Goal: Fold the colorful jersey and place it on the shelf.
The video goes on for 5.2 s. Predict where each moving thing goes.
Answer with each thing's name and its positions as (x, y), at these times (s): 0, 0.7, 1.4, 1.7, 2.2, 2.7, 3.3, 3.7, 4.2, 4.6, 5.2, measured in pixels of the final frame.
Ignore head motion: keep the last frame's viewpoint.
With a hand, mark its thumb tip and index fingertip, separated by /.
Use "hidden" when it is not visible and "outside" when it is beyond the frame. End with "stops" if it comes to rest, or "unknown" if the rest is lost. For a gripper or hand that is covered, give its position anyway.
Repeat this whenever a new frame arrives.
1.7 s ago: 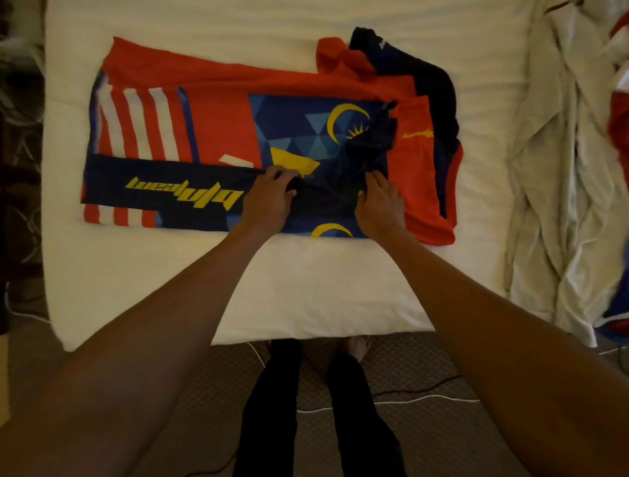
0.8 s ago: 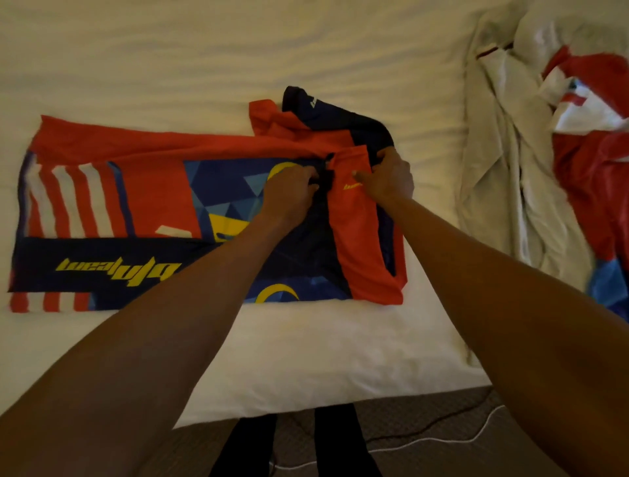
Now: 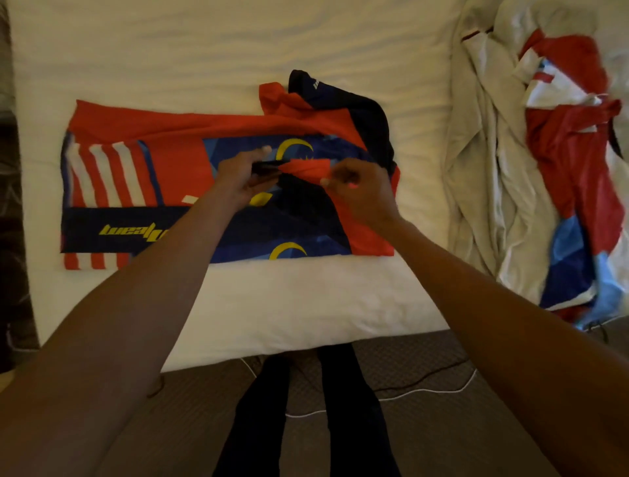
red and blue patterned jersey: (236, 182) (231, 190) (233, 185) (224, 188) (236, 186) (247, 165) (232, 183) (223, 178) (223, 181) (226, 184) (249, 187)
left hand: (271, 150)/(265, 159) (250, 202)/(238, 176) (274, 216)/(268, 193) (242, 137)/(237, 126) (282, 90)/(271, 86) (281, 28)/(278, 15) (190, 111)/(194, 107) (167, 89)/(169, 92) (104, 98)/(107, 101) (78, 107)/(77, 88) (293, 43)/(275, 43)
right hand: (324, 182)/(330, 178) (363, 231)/(369, 214) (366, 220)/(369, 226) (329, 148)/(341, 144) (298, 84)/(329, 93) (353, 8)/(357, 10) (234, 109)/(239, 101) (224, 95)/(232, 97) (188, 102)/(204, 104) (212, 84)/(227, 83) (341, 40)/(374, 48)

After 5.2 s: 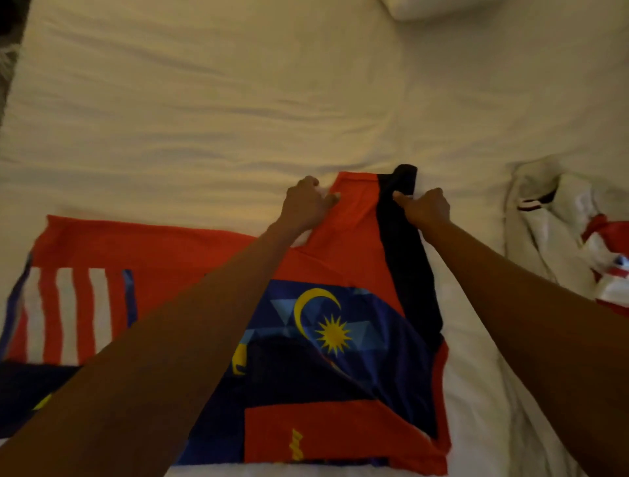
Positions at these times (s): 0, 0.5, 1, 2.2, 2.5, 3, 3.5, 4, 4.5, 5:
red and blue patterned jersey: (260, 339) (264, 345) (252, 410) (228, 383) (232, 358) (223, 362) (223, 386) (229, 376) (226, 371) (236, 389)
left hand: (340, 193)/(316, 182) (355, 184)/(350, 179) (363, 388)/(343, 366) (107, 312)/(104, 316) (100, 239)/(100, 250) (77, 241)/(75, 243) (5, 338)/(2, 340) (37, 342)/(0, 327) (312, 377)/(284, 369) (302, 387)/(292, 386)
right hand: (391, 192)/(423, 200) (428, 171)/(425, 185) (468, 358)/(449, 367) (235, 309)/(230, 327) (252, 282)/(242, 296) (258, 301)/(258, 303) (266, 342)/(261, 360) (280, 357)/(262, 388) (403, 397)/(438, 399) (414, 437)/(417, 432)

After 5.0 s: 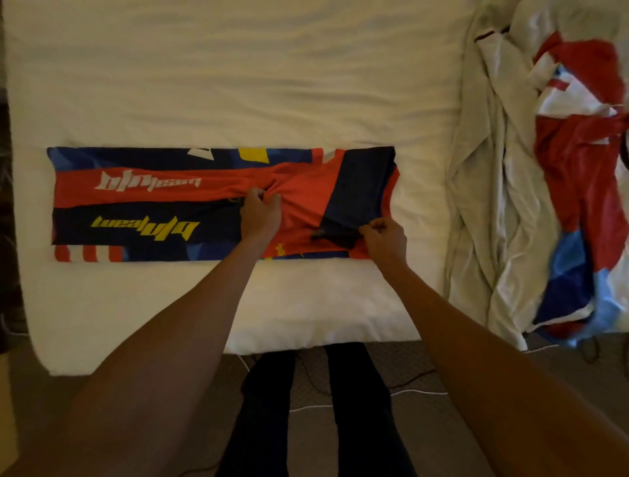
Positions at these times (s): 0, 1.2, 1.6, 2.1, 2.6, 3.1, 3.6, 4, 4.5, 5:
left hand: (276, 195)/(269, 198) (296, 150)/(292, 138) (338, 261)/(337, 239) (346, 246)/(341, 252) (278, 166)/(283, 174) (244, 159)/(244, 167) (239, 193)/(238, 179) (220, 202)/(220, 201) (258, 196)/(260, 172) (150, 177)/(143, 154)
right hand: (363, 227)/(368, 227) (396, 141)/(403, 143) (369, 200)/(365, 198) (374, 224)/(362, 209) (362, 177)/(369, 184) (345, 139)/(356, 141) (274, 185)/(288, 176) (270, 179)/(290, 177) (293, 181)/(297, 166) (166, 181)/(172, 162)

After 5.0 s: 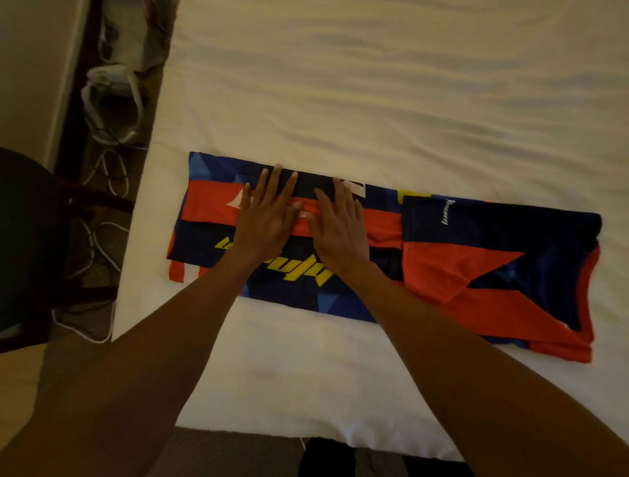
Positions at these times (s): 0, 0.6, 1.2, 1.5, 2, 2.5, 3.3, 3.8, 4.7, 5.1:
red and blue patterned jersey: (378, 256) (378, 256) (355, 291) (362, 274) (432, 279) (507, 282) (459, 261) (457, 260) hidden hidden
left hand: (297, 204)/(290, 177) (197, 208)/(174, 189) (195, 242)/(181, 244) (176, 237)/(184, 243) (243, 225)/(265, 228) (567, 257)/(564, 311) (622, 345)/(600, 302) (589, 348)/(590, 322) unknown
right hand: (315, 212)/(321, 191) (277, 203)/(280, 180) (196, 214)/(182, 182) (188, 211)/(202, 181) (286, 156)/(339, 130) (547, 206)/(587, 186) (613, 228)/(595, 220) (576, 227)/(571, 233) unknown

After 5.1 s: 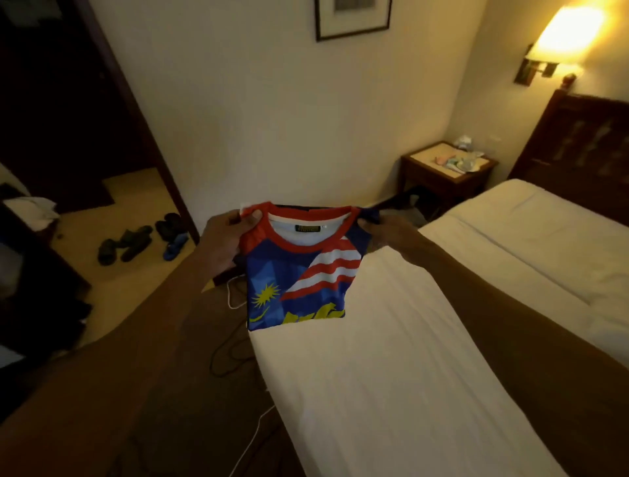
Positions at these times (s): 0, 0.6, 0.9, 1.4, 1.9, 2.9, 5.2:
red and blue patterned jersey: (303, 268) (45, 172) outside outside outside outside outside
left hand: (259, 215)/(261, 217) outside outside outside outside outside outside
right hand: (358, 219)/(359, 223) (78, 82)/(86, 104) outside outside outside outside unknown

